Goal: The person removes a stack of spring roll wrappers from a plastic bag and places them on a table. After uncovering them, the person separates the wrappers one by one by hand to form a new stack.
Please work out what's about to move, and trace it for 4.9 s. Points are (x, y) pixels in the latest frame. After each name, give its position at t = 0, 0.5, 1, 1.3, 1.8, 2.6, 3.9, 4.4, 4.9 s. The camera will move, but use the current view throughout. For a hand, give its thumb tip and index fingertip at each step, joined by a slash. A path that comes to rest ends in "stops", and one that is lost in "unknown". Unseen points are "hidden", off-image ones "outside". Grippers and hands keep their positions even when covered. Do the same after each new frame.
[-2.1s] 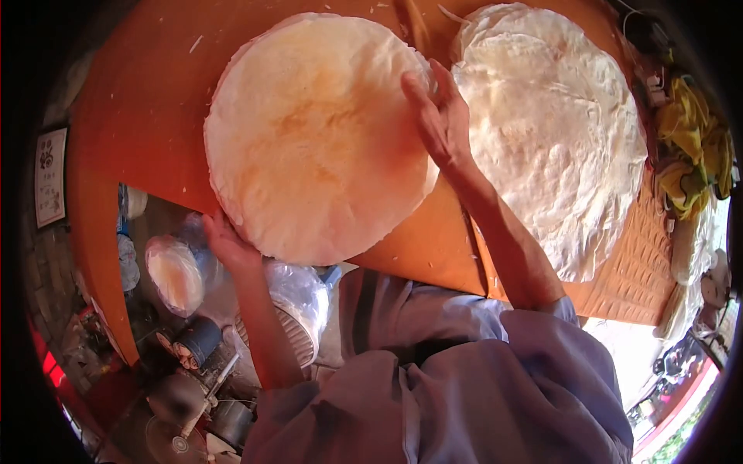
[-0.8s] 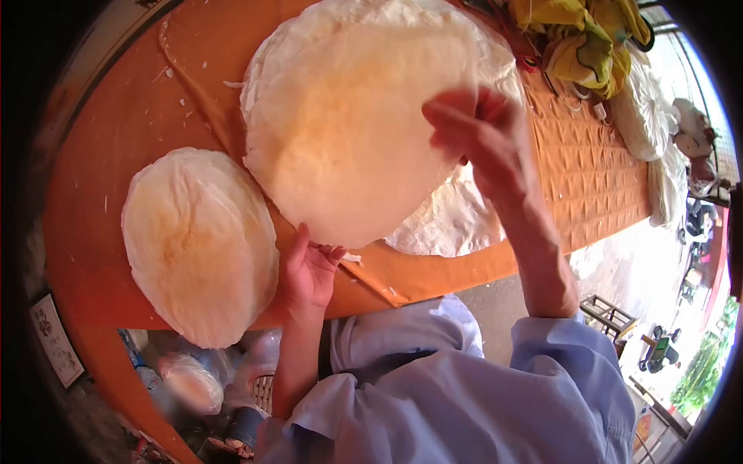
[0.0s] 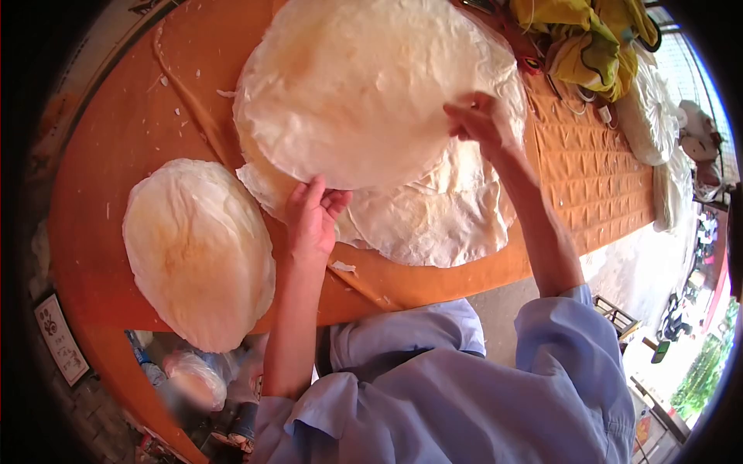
thin round spring roll wrapper: (366, 90) (364, 100) (383, 116) (401, 113) (394, 109) (387, 110) (531, 54) (405, 150) (406, 117)
thin round spring roll wrapper: hidden hidden hidden hidden hidden (370, 161) (403, 142) hidden hidden
left hand: (319, 176)/(324, 171) (334, 195)/(350, 197) (320, 194)/(348, 168) (337, 185)/(364, 162) (315, 178)/(361, 155) (312, 170)/(329, 153) (365, 215)/(360, 201) (336, 223)/(365, 211) (344, 206)/(372, 190)
right hand: (448, 106)/(450, 103) (453, 98)/(453, 108) (498, 109)/(500, 99) (421, 199)/(428, 150) (400, 196)/(396, 161) (405, 172)/(400, 163) (594, 4)/(604, 7) (412, 230)/(412, 225) (459, 169)/(454, 166)

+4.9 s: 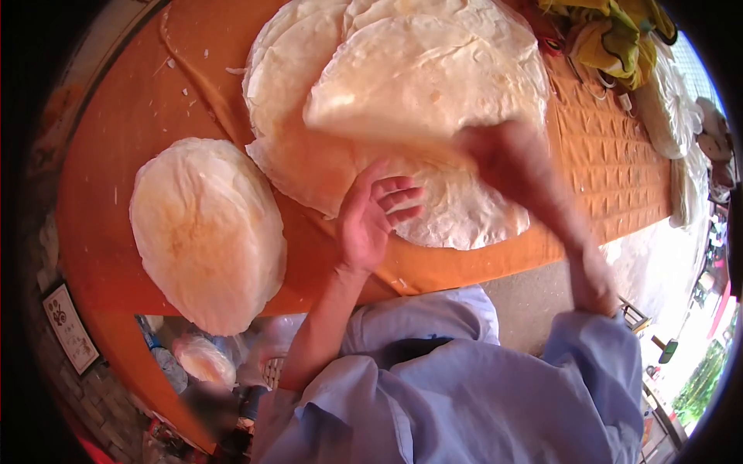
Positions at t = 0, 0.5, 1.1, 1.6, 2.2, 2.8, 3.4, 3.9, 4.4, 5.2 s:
thin round spring roll wrapper: (427, 87) (449, 69) (452, 65) (453, 59) (470, 45) (616, 61) (432, 129) (431, 118) (458, 115) (462, 97)
thin round spring roll wrapper: (453, 191) (453, 191) (453, 191) (453, 191) (453, 191) (453, 191) (453, 191) (453, 191) (437, 214) hidden
left hand: (360, 180)/(390, 164) (403, 153)/(407, 147) (427, 138)/(431, 126) (426, 133)/(427, 117) (426, 142)/(431, 131) (380, 188)/(383, 177) (366, 212)/(397, 213) (364, 211)/(393, 202) (382, 231)/(386, 231) (428, 220)/(438, 209)
right hand: (484, 144)/(479, 140) (483, 117)/(476, 118) (477, 135)/(468, 122) (472, 133)/(469, 115) (528, 82)/(538, 89) unknown

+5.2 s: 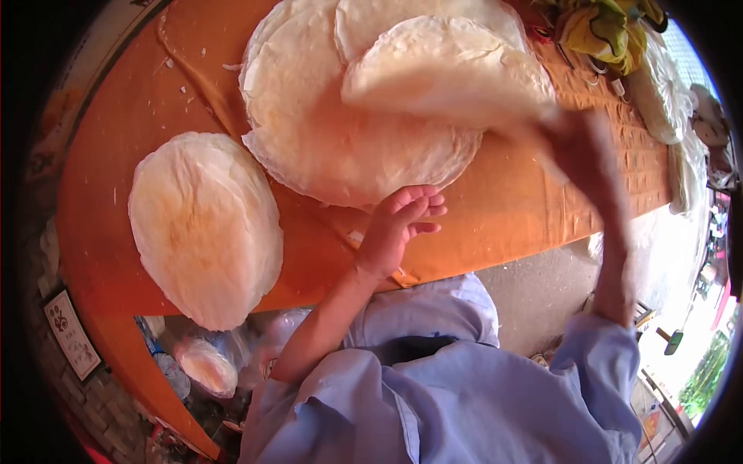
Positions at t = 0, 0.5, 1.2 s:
thin round spring roll wrapper: (450, 75) (482, 35) (446, 23)
left hand: (423, 200)/(434, 190) (398, 119)/(401, 111) (419, 90)/(414, 78)
right hand: (538, 130)/(546, 128) (542, 21)/(555, 15) (475, 78)/(470, 73)

